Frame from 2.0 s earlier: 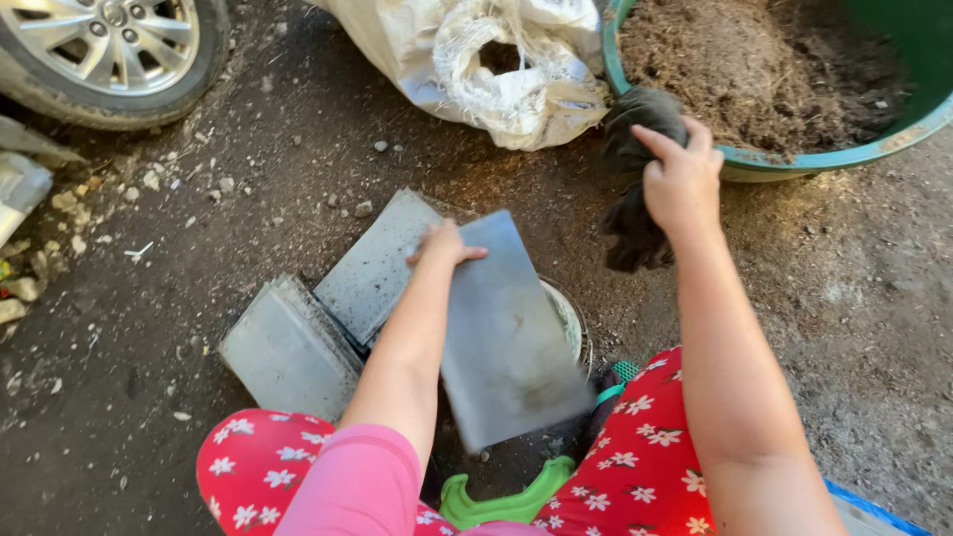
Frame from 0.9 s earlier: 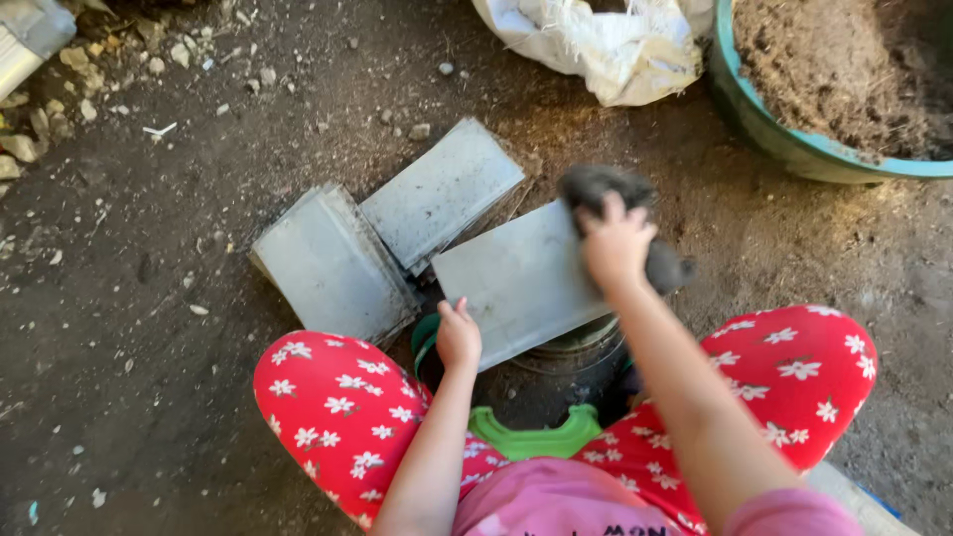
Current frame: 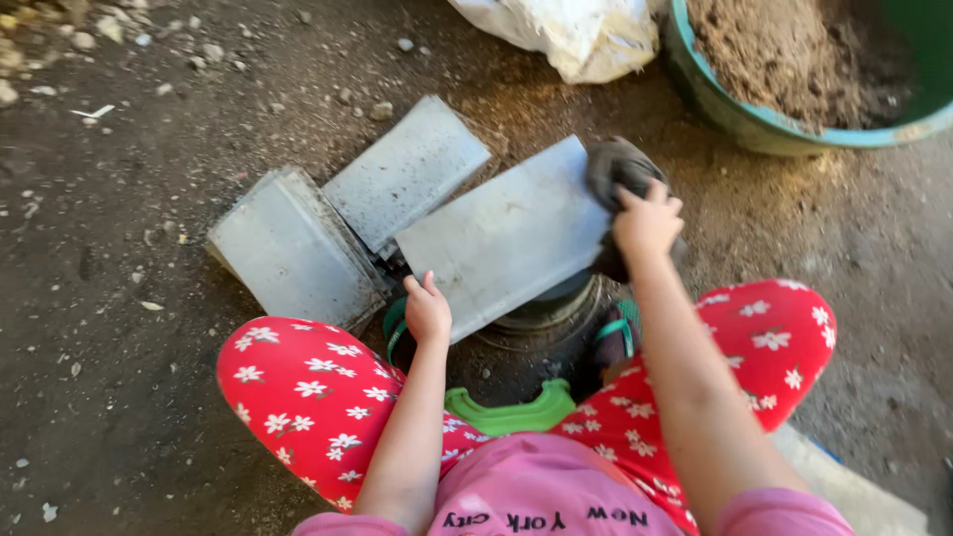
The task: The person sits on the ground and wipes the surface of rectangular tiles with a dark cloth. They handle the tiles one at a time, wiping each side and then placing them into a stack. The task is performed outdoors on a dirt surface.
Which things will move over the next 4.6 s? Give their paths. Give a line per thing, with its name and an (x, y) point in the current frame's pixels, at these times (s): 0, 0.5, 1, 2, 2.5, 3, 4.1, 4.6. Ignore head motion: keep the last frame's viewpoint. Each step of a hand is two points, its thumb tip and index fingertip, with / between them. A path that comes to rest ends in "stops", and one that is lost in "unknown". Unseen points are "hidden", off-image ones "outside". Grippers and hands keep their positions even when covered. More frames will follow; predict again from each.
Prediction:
dark cloth: (622, 201) (537, 82) (674, 152) (534, 234) (538, 254) (538, 254) (538, 254) (546, 226)
gray rectangular tile: (506, 241) (521, 197) (528, 196) (378, 52) (724, 136) outside hidden hidden
left hand: (427, 269)/(416, 280) (439, 220)/(434, 212) (418, 229)/(416, 225) (381, 215)/(369, 203) (477, 223)/(482, 200) (395, 215)/(398, 199) (409, 266)/(402, 261) (352, 316)/(351, 311)
right hand: (623, 213)/(611, 187) (547, 152)/(512, 120) (687, 136)/(668, 112) (523, 252)/(507, 227) (772, 214)/(755, 209) outside (604, 265)/(608, 233) (518, 251)/(515, 223)

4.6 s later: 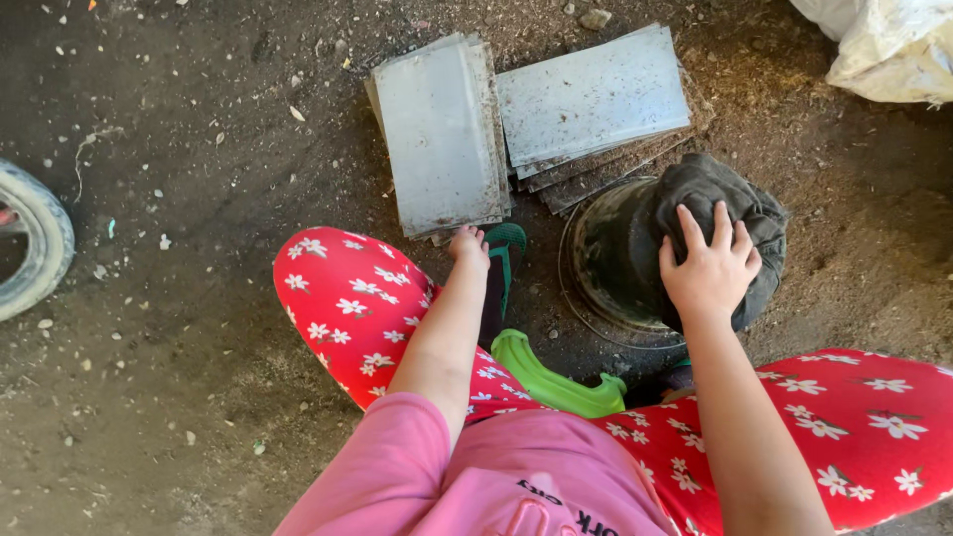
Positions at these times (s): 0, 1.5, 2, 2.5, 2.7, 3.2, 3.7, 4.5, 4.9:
dark cloth: (718, 231) (716, 231) (707, 233) (829, 219) (816, 181) (663, 217) (884, 160) (903, 183) (607, 245)
gray rectangular tile: (436, 137) (473, 5) (599, 76) (654, 129) (649, 211) (656, 249) (666, 250) (668, 258) (682, 211)
left hand: (464, 215)/(464, 209) (408, 52)/(402, 54) (538, 47)/(529, 41) (505, 71)/(516, 79) (550, 135)/(557, 142) (531, 190)/(539, 200) (537, 182)/(536, 197) (548, 174)/(546, 185) (521, 184)/(523, 193)
right hand: (668, 240)/(683, 210) (661, 236)/(676, 204) (657, 233)/(678, 196) (835, 202)/(881, 155) (821, 188)/(850, 130) (616, 233)/(616, 197) (835, 172)/(830, 135) (841, 175)/(845, 151) (587, 274)/(578, 247)

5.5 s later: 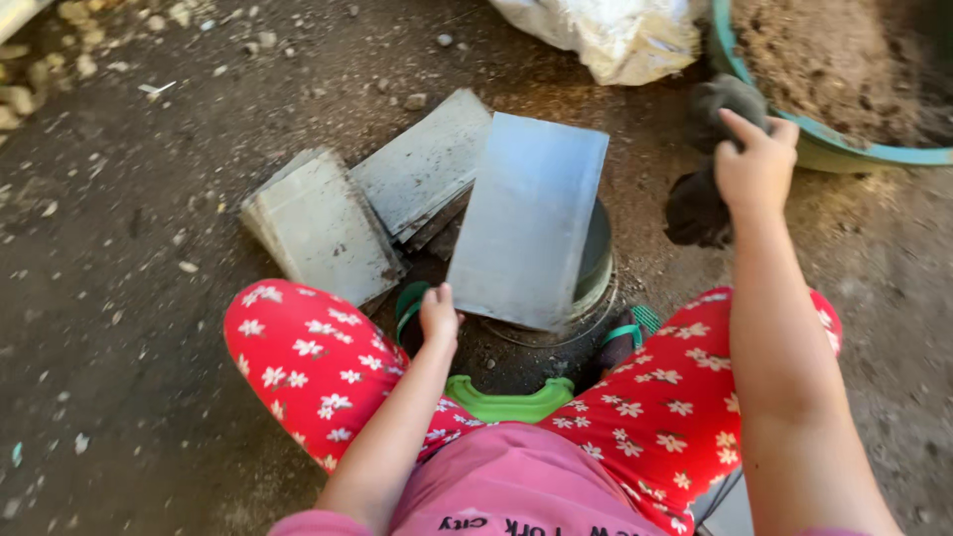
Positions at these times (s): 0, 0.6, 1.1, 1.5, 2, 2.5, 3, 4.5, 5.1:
dark cloth: (712, 164) (734, 163) (727, 113) (717, 133) (484, 235) (748, 172) (553, 217) (463, 108) (681, 201)
gray rectangular tile: (527, 220) (555, 214) (559, 224) (526, 223) (550, 250) (550, 247) (524, 232) (569, 179) (526, 194)
left hand: (447, 276)/(453, 284) (534, 164)/(515, 160) (592, 22)/(636, 43) (459, 172)/(437, 165) (444, 244)/(440, 255) (443, 262)/(445, 274) (428, 256)/(428, 269) (436, 202)/(433, 189) (408, 209)/(405, 205)
right hand: (724, 139)/(722, 106) (756, 150)/(760, 110) (725, 132)/(721, 87) (708, 135)/(712, 92) (442, 248)/(431, 225) (711, 158)/(709, 133) (540, 238)/(528, 214) (493, 160)/(455, 127) (709, 173)/(705, 140)

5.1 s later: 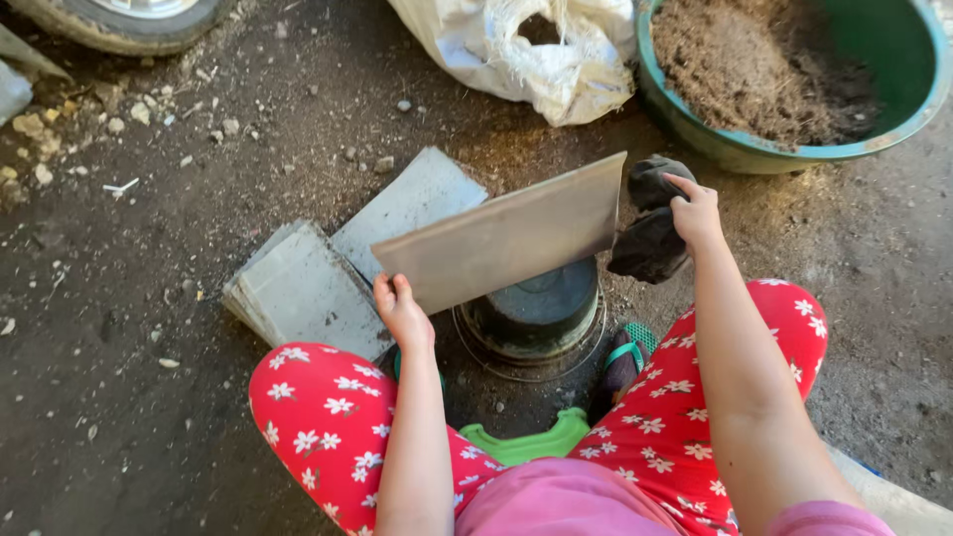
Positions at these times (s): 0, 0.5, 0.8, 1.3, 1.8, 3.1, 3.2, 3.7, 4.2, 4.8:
dark cloth: (652, 220) (647, 219) (655, 214) (659, 214) (672, 214) (675, 177) (612, 164) (571, 213) (503, 259) (658, 233)
gray rectangular tile: (506, 235) (508, 261) (512, 259) (515, 257) (482, 212) (524, 275) (526, 278) (527, 280) (526, 279) (520, 276)
left hand: (396, 267)/(393, 264) (423, 294)/(420, 288) (465, 318)/(420, 288) (458, 350)/(474, 305) (403, 229)/(401, 226) (431, 292)/(434, 295) (433, 292)/(437, 295) (431, 289)/(436, 284) (428, 290)/(425, 293) (422, 284)/(428, 281)
right hand: (673, 192)/(662, 163) (664, 194)/(656, 164) (673, 192)/(667, 163) (678, 191)/(672, 162) (694, 188)/(691, 159) (639, 175)/(626, 156) (594, 185)/(580, 172) (528, 217)/(517, 208) (470, 271)/(458, 253) (643, 219)/(633, 205)

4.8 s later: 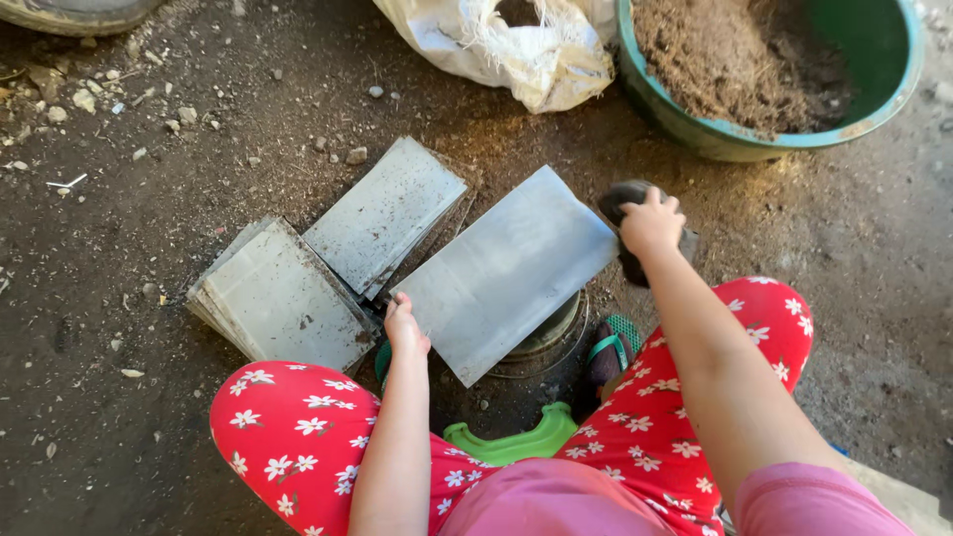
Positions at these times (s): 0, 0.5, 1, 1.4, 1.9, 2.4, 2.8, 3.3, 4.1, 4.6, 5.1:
dark cloth: (640, 226) (576, 236) (665, 169) (573, 168) (664, 142) (610, 174) (454, 267) (603, 198) (516, 265) (605, 168) (520, 240)
gray rectangular tile: (503, 275) (491, 285) (512, 250) (512, 250) (490, 250) (494, 264) (508, 266) (505, 275) (491, 272) stops
left hand: (401, 282)/(407, 279) (401, 312)/(403, 302) (522, 396)/(528, 395) (520, 177)/(553, 177) (447, 185)/(414, 159) (424, 283)/(394, 282) (400, 286)/(397, 293) (416, 297)/(411, 311) (409, 301)/(399, 317) (410, 299)/(402, 318) (410, 307)/(401, 327)
right hand: (625, 212)/(615, 197) (581, 258)/(555, 235) (681, 167)/(669, 128) (593, 215)/(568, 189) (659, 158)/(659, 102) (617, 168)/(608, 129) (437, 299)/(416, 272) (583, 197)/(573, 180) (510, 292)/(489, 271) (598, 187)/(581, 167) (485, 247)/(465, 226)

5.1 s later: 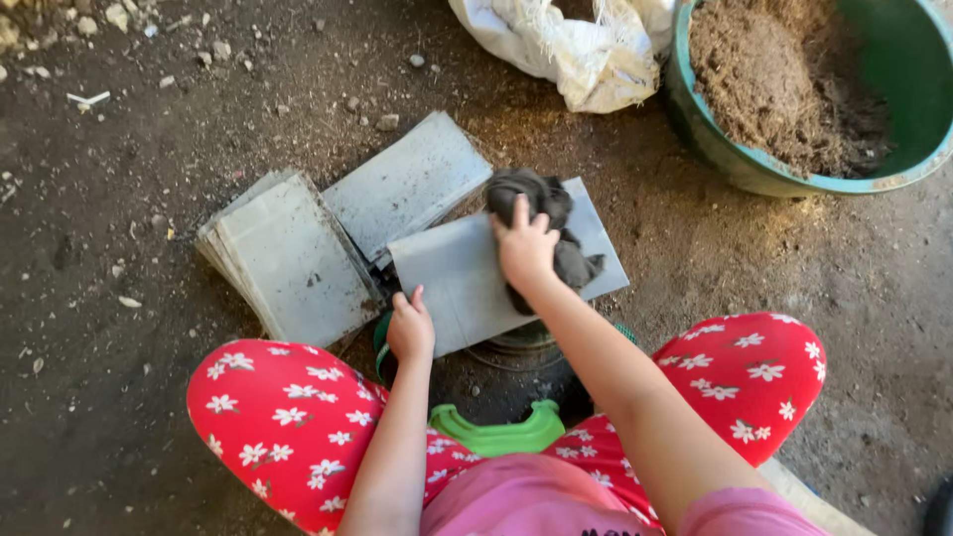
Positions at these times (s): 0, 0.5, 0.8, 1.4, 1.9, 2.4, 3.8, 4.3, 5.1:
dark cloth: (542, 235) (598, 213) (613, 224) (608, 265) (542, 191) (658, 163) (580, 285) stops
gray rectangular tile: (506, 265) (504, 265) (514, 268) (478, 242) (472, 183) (478, 225) (501, 166) outside outside
left hand: (420, 283)/(407, 301) (423, 278)/(410, 294) (427, 276)/(414, 291) (406, 263)/(402, 255) (407, 249)/(403, 234) (419, 263)/(406, 241) (400, 258)/(405, 243) (412, 230)/(412, 213) (407, 245)/(408, 236)
right hand: (506, 236)/(489, 211) (581, 199)/(571, 172) (598, 208)/(595, 184) (607, 249)/(598, 227) (517, 255)/(509, 241) (655, 163)/(646, 121) (525, 255)/(532, 221) outside outside

